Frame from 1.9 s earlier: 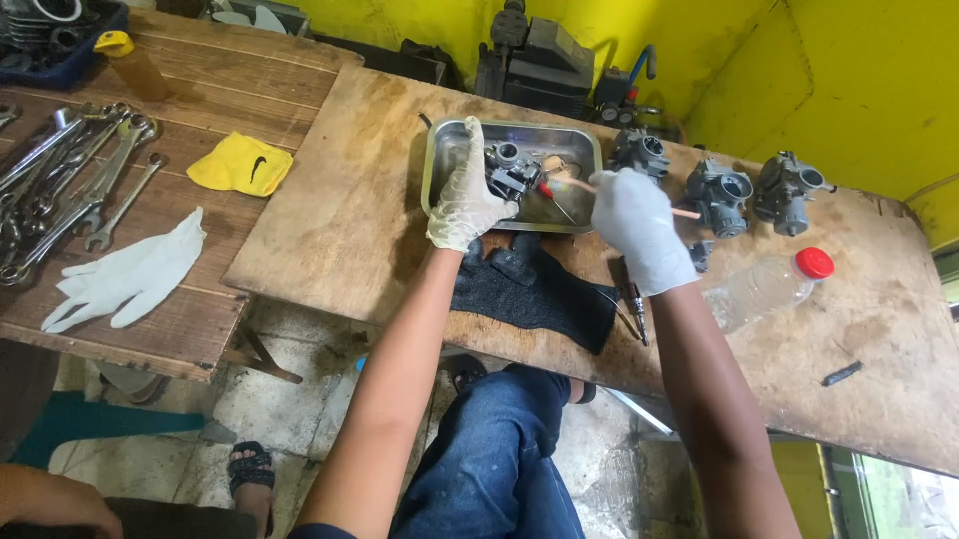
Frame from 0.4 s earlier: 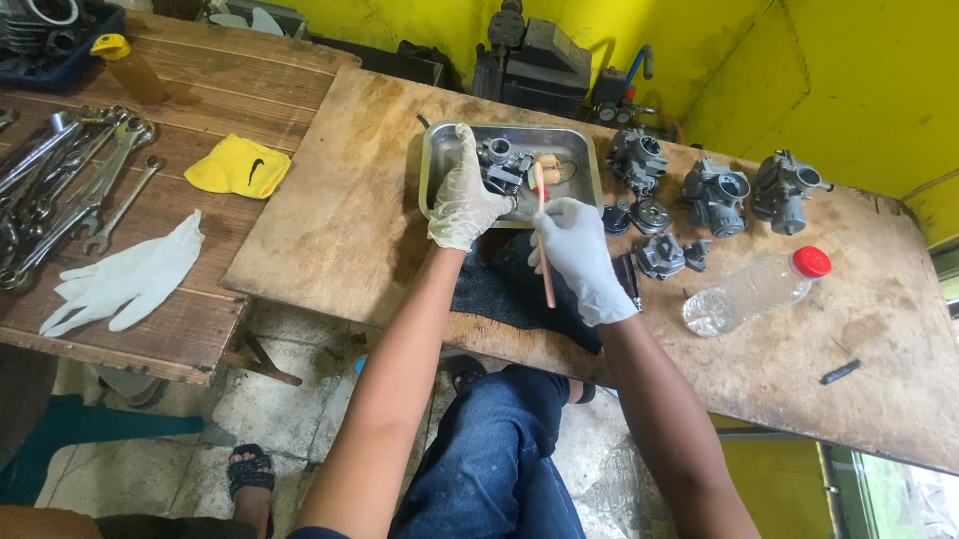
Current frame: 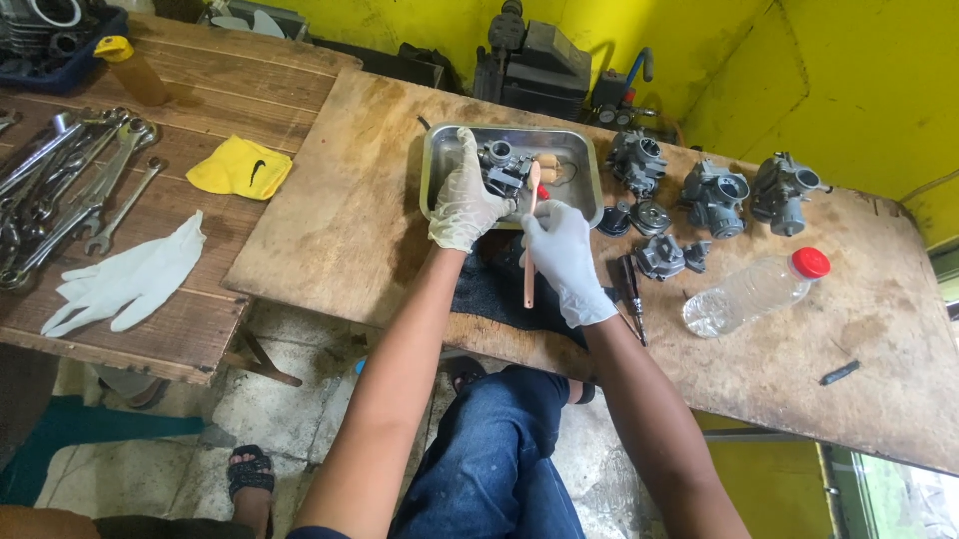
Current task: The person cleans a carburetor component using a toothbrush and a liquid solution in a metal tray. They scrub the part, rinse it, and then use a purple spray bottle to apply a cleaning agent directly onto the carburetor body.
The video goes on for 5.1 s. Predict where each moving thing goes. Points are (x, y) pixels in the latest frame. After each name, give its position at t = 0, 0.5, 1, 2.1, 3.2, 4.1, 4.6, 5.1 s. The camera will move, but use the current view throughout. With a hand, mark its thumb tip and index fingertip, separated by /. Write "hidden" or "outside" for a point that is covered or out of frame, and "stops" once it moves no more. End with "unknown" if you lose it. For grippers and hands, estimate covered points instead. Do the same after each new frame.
pink toothbrush: (530, 235) (566, 227) (575, 209) (579, 198) (571, 213) (560, 225) (552, 223) (551, 222)
right hand: (525, 216)/(527, 216) (565, 235)/(565, 231) (566, 211)/(569, 208) (564, 192)/(566, 196) (571, 216)/(563, 218) (551, 222)/(554, 215) (540, 224)/(542, 219) (540, 218)/(539, 213)

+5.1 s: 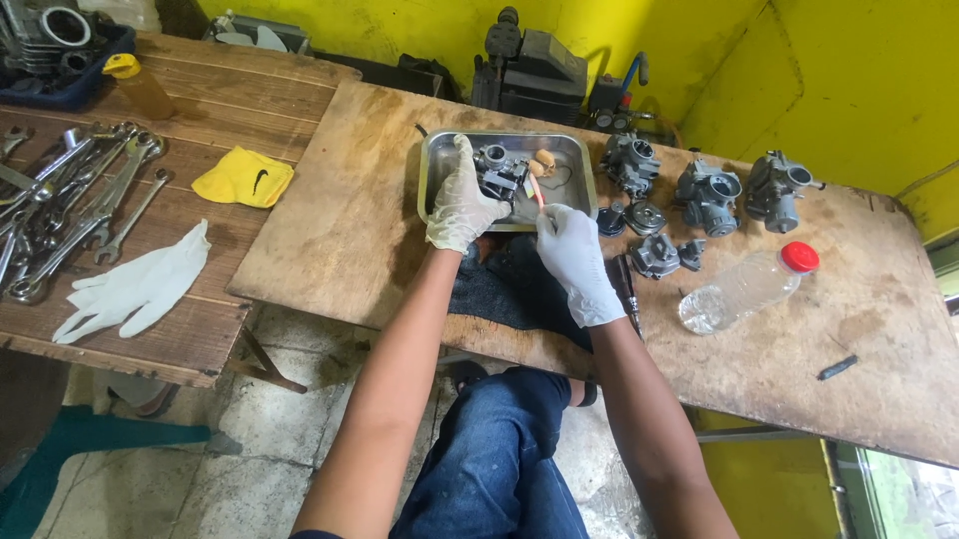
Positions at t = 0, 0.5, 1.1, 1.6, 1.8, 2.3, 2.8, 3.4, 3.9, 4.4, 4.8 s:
pink toothbrush: (547, 222) (563, 218) (569, 228) (568, 221) (574, 221) (548, 233) (547, 226) (549, 226) (547, 225) (549, 226) (576, 218)
right hand: (536, 218)/(536, 214) (553, 219)/(553, 215) (550, 226)/(563, 226) (541, 224)/(555, 223) (553, 229)/(558, 234) (535, 229)/(534, 225) (539, 226)/(538, 219) (538, 226)/(538, 218) (539, 229)/(538, 220) (538, 224)/(539, 214) (563, 219)/(570, 200)

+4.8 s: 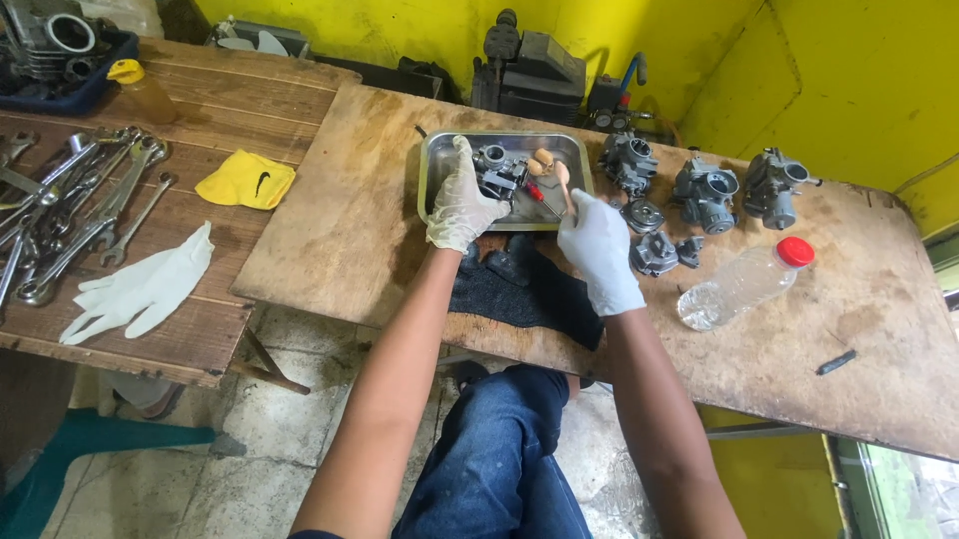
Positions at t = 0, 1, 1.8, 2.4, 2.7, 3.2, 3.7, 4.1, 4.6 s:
left hand: (504, 204)/(460, 137) (508, 215)/(465, 127) (391, 112)/(411, 134) (342, 131)/(414, 121) (357, 135)/(404, 105) (548, 287)/(550, 244) (531, 293)/(535, 265) (527, 279)/(524, 268) (489, 265)/(514, 248)
right hand: (562, 217)/(568, 198) (560, 309)/(566, 289) (560, 305)/(566, 287) (561, 307)/(566, 294) (560, 306)/(563, 294) (557, 305)/(563, 296) (558, 309)/(565, 298) (557, 308)/(568, 287) (540, 326)/(552, 306)

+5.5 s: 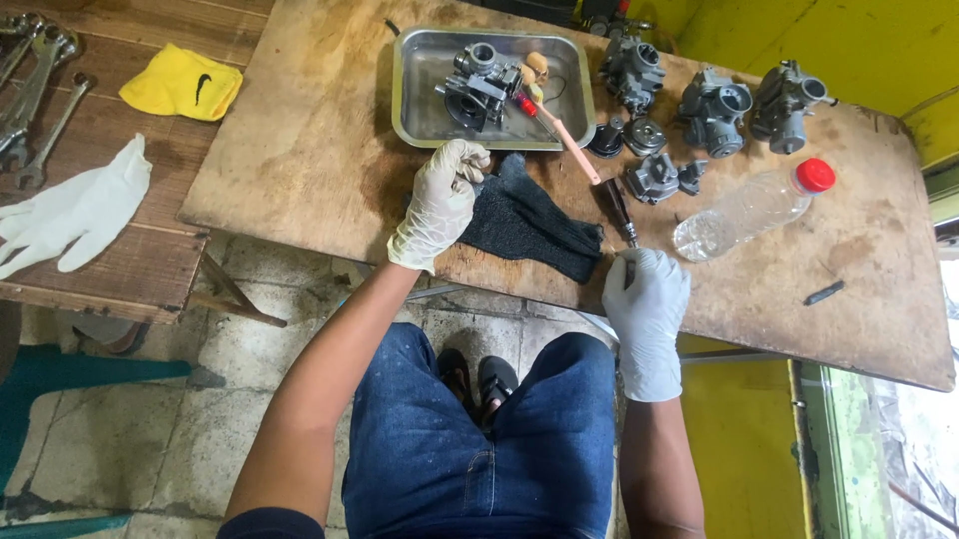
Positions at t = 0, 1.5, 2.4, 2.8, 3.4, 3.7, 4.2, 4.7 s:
black knit work glove: (520, 219) (512, 218) (496, 222) (491, 216) (498, 215) (499, 218) (494, 216) (488, 208)
thin metal needle: hidden hidden (503, 219) (503, 222) (528, 242) (550, 256) (536, 215) (505, 219)
right hand: (619, 265)/(623, 262) (574, 224)/(582, 238) (526, 241)/(520, 237) (523, 244)/(524, 244) (554, 266)/(552, 267) (583, 278)/(568, 271) (558, 229)/(539, 213) (530, 243)/(518, 231)

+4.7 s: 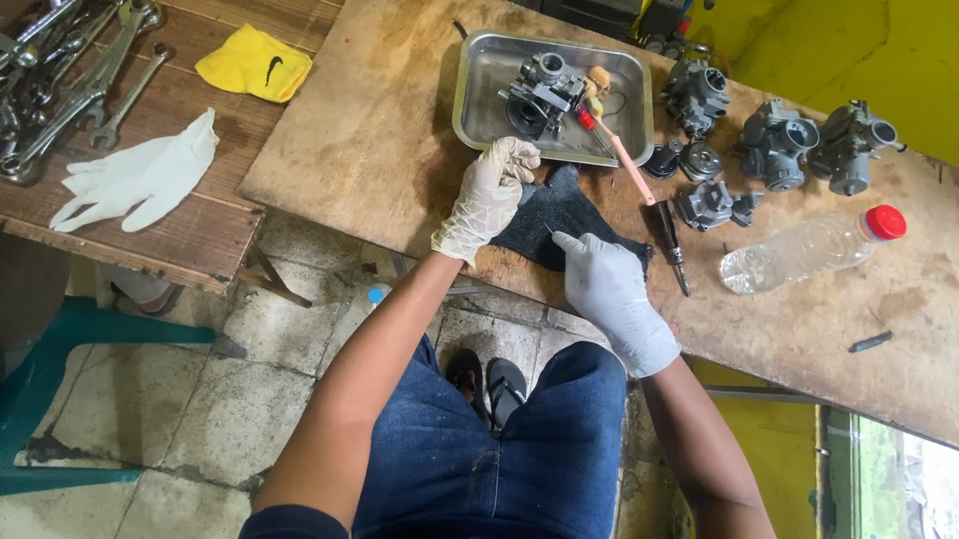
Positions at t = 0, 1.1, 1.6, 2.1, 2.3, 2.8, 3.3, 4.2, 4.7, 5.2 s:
thin metal needle: (550, 229) (570, 251) (564, 239) (546, 229) (548, 232) (574, 258) (570, 208) (587, 252) (606, 272) (607, 252)
right hand: (572, 256)/(561, 242) (596, 286)/(575, 257) (591, 277)/(571, 238) (577, 269)/(550, 233) (576, 268)/(554, 238) (602, 287)/(583, 260) (592, 245)/(574, 210) (609, 285)/(595, 264) (633, 307)/(618, 289) (629, 280)/(614, 257)

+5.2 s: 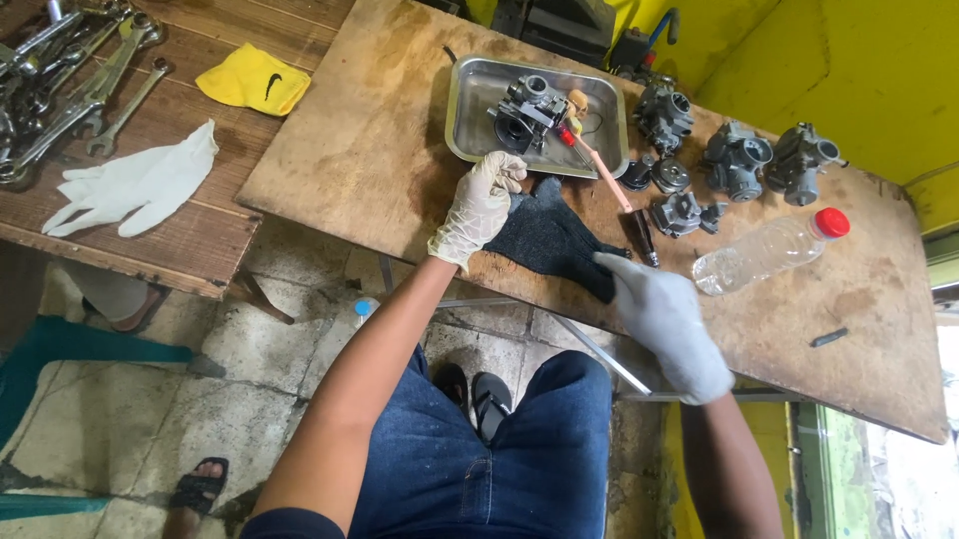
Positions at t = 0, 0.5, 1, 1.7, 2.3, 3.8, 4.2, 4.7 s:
thin metal needle: (590, 255) (542, 216) (543, 219) (563, 244) (596, 253) hidden hidden hidden
left hand: (504, 188)/(522, 162) (507, 176)/(521, 161) (511, 168)/(521, 162) (508, 178)/(522, 160) (508, 186)/(520, 163) (521, 209)/(522, 166) (505, 223)/(492, 168) (501, 227)/(488, 178)
right hand: (611, 280)/(597, 259) (565, 245)/(542, 219) (565, 250)/(546, 222) (593, 272)/(568, 251) (611, 279)/(597, 254) (540, 302)/(565, 228) (538, 300)/(566, 233) (544, 294)/(569, 234)

